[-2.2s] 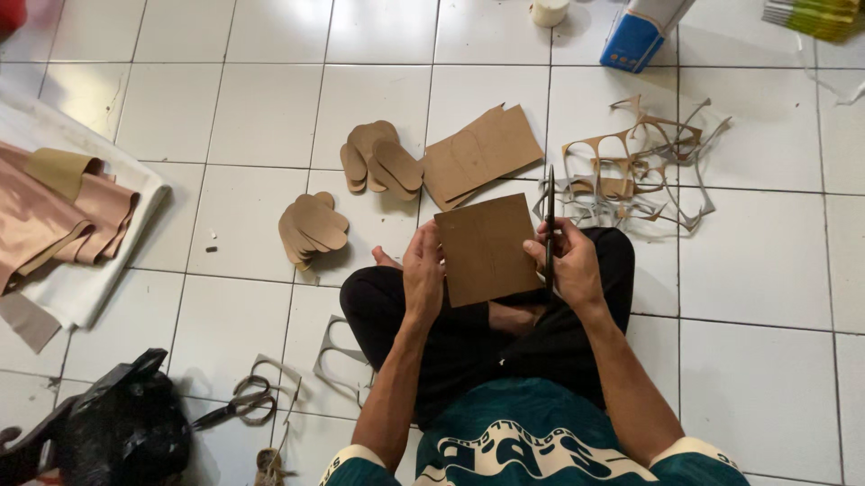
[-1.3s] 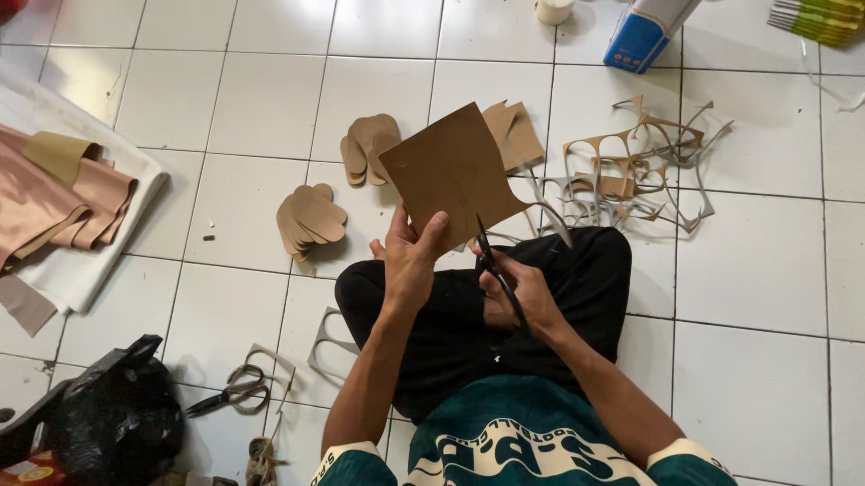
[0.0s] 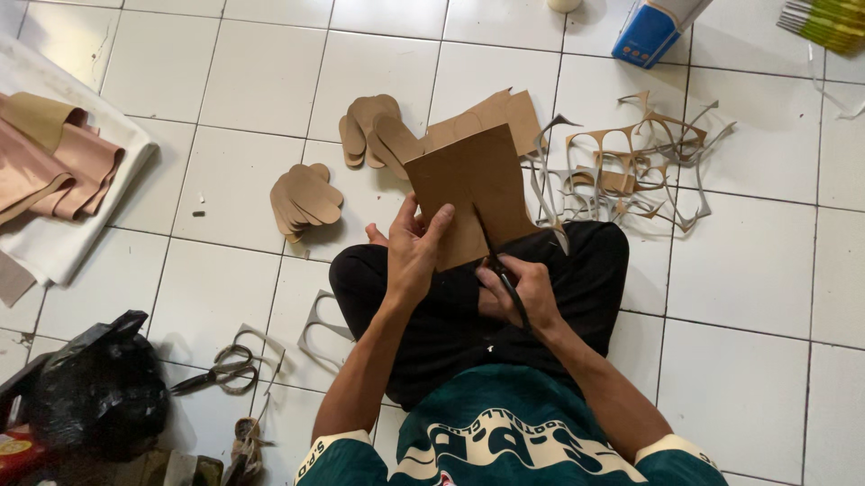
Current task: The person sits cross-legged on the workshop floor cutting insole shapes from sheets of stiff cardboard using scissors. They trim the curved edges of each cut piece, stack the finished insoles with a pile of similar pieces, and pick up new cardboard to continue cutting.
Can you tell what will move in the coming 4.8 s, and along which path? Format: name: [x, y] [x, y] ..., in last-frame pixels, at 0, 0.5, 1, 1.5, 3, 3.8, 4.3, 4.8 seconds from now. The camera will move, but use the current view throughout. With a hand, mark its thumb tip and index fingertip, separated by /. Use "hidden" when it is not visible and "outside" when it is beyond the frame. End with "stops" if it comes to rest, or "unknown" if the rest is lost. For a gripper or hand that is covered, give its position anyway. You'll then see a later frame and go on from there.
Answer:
brown cardboard piece: [466, 194] [463, 206] [467, 212] [471, 224] [476, 252] [474, 263] [462, 267] [452, 269]
black scissors: [499, 267] [494, 263] [500, 266] [505, 268] [506, 263] [507, 252] stops
left hand: [450, 206]/[444, 184] [447, 211]/[444, 190] [454, 218]/[450, 199] [451, 204]/[446, 185] [464, 214]/[464, 204] [472, 222]/[472, 214] stops
right hand: [477, 268]/[481, 270] [471, 264]/[477, 247] [476, 269]/[483, 255] [478, 280]/[485, 261] [485, 268]/[488, 246] [491, 255]/[487, 232] [492, 258]/[491, 244] [495, 264]/[495, 248]

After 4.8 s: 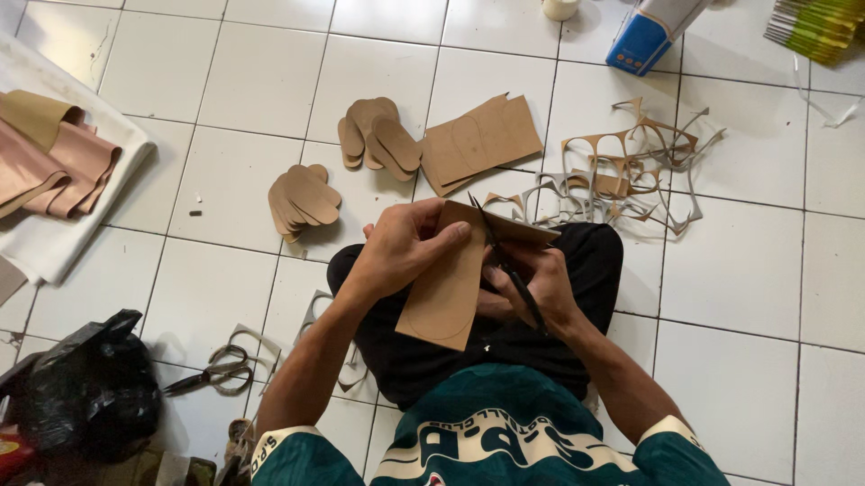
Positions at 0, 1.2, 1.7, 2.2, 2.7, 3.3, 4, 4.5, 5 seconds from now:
brown cardboard piece: [446, 274] [433, 222] [434, 220] [432, 207] [431, 213] [432, 208] [440, 182] [433, 181] [431, 175]
black scissors: [501, 259] [498, 228] [506, 230] [504, 226] [505, 227] [507, 231] [510, 225] [507, 228] [510, 233]
left hand: [466, 227]/[463, 219] [469, 208]/[445, 178] [470, 208]/[455, 173] [464, 198]/[446, 166] [469, 203]/[455, 175] [469, 202]/[460, 174] [468, 192]/[469, 188] [464, 197]/[465, 189] [465, 198]/[464, 188]
right hand: [488, 270]/[488, 254] [479, 223]/[478, 214] [491, 232]/[488, 223] [488, 232]/[487, 226] [485, 227]/[485, 220] [490, 236]/[489, 231] [492, 224]/[489, 218] [492, 232]/[489, 226] [492, 241]/[492, 236]

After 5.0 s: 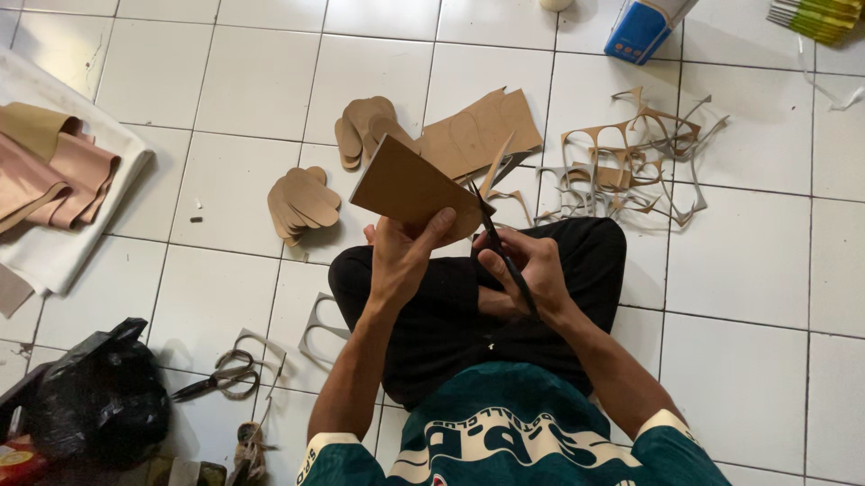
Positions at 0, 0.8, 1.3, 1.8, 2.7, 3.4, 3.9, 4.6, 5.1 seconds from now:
brown cardboard piece: [414, 190] [418, 181] [432, 188] [441, 195] [464, 214] [466, 222] [474, 235] [478, 239] [483, 250]
black scissors: [497, 246] [500, 253] [501, 252] [509, 258] [521, 267] stops
left hand: [448, 213]/[448, 201] [446, 210]/[441, 200] [449, 210]/[444, 194] [456, 215]/[451, 203] [469, 219]/[457, 188] [465, 209]/[457, 190] [473, 227]/[464, 207] [471, 218]/[468, 204] [481, 227]/[478, 214]
right hand: [479, 256]/[479, 248] [480, 263]/[486, 260] [483, 258]/[483, 247] [489, 264]/[492, 259] [498, 269]/[503, 266] [495, 272]/[493, 247] [499, 267]/[490, 242] [495, 281]/[497, 252] [497, 275]/[496, 249]

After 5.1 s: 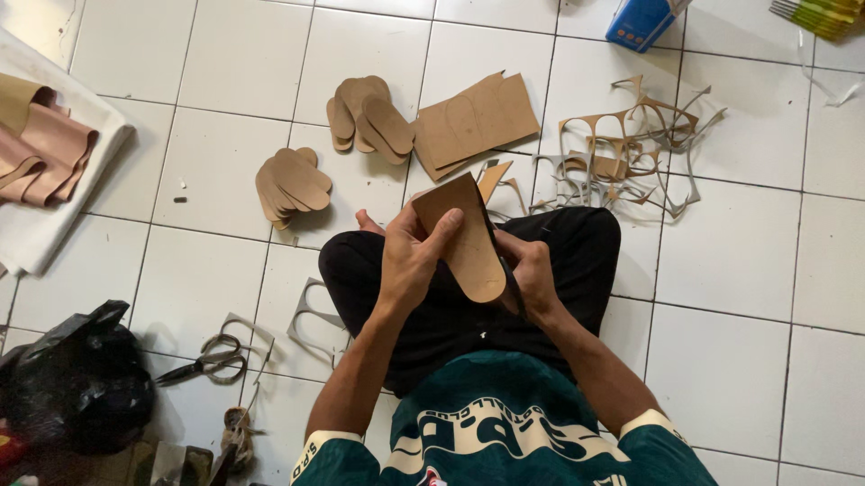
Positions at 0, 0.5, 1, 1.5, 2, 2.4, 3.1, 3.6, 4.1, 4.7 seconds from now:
brown cardboard piece: [459, 238] [464, 245] [465, 253] [465, 261] [461, 266] [454, 263] [440, 211] [443, 221] [442, 222] [434, 209]
black scissors: [500, 257] [502, 255] [502, 249] [503, 249] [507, 255] [506, 256] [491, 228] [498, 232] stops
left hand: [457, 213]/[456, 199] [462, 221]/[462, 212] [467, 226]/[467, 215] [472, 233]/[468, 222] [472, 236]/[473, 218] [472, 237]/[469, 216] [458, 197]/[433, 166] [461, 216]/[464, 204] [461, 219]/[456, 202] [455, 200]/[451, 184]
right hand: [474, 264]/[475, 237] [479, 257]/[476, 238] [486, 254]/[482, 243] [487, 258]/[487, 242] [490, 261]/[488, 245] [491, 262]/[487, 247] [475, 230]/[472, 218] [479, 231]/[473, 213] [485, 240]/[481, 229] [481, 237]/[481, 227]

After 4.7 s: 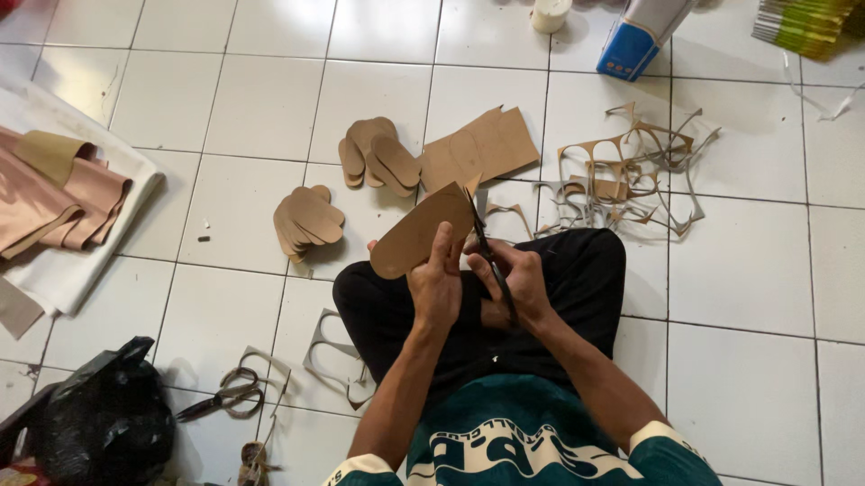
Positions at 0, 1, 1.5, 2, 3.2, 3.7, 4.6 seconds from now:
left hand: [441, 222]/[438, 208] [445, 235]/[447, 227] [442, 223]/[440, 214] [446, 233]/[448, 223] [443, 233]/[442, 224] [447, 238]/[446, 231] [447, 238]/[443, 231]
right hand: [469, 257]/[470, 248] [473, 265]/[474, 259] [470, 266]/[475, 261] [471, 266]/[472, 257] [464, 266]/[465, 256] [472, 268]/[470, 261] [474, 277]/[478, 274]

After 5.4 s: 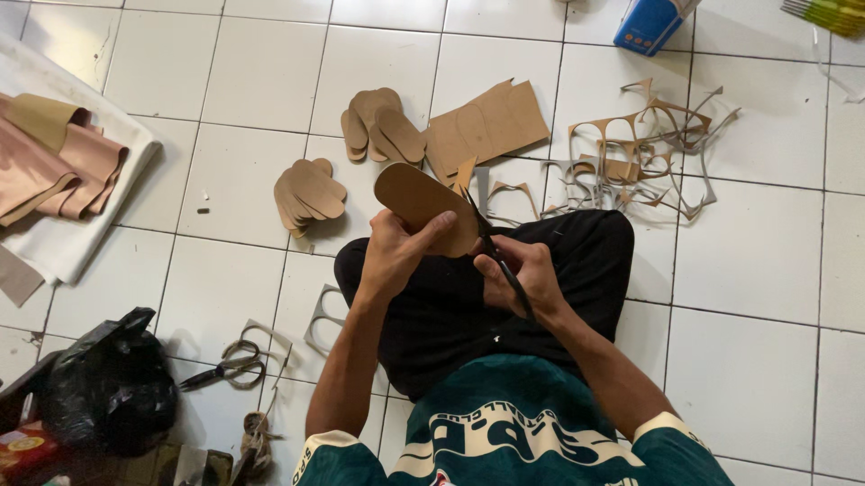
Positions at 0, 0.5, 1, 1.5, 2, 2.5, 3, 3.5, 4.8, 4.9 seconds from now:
brown cardboard piece: [426, 209] [428, 206] [429, 208] [429, 208] [429, 208] [402, 198] [459, 235] [489, 237] [490, 276] [490, 277]
black scissors: [493, 251] [495, 253] [497, 256] [498, 257] [498, 258] [523, 241] [529, 238] [536, 245] [532, 266] [532, 267]
left hand: [449, 217]/[447, 213] [451, 217]/[449, 214] [450, 219]/[448, 215] [452, 221]/[451, 214] [452, 221]/[451, 214] [426, 195]/[421, 180] [474, 220]/[463, 214] [459, 219]/[455, 190] [490, 257]/[488, 242] [492, 258]/[489, 244]
right hand: [475, 260]/[476, 252] [479, 266]/[481, 262] [481, 269]/[487, 266] [484, 272]/[491, 271] [483, 274]/[493, 272] [501, 252]/[505, 248] [516, 249]/[501, 238] [509, 264]/[507, 235] [537, 297]/[537, 256] [537, 300]/[538, 258]

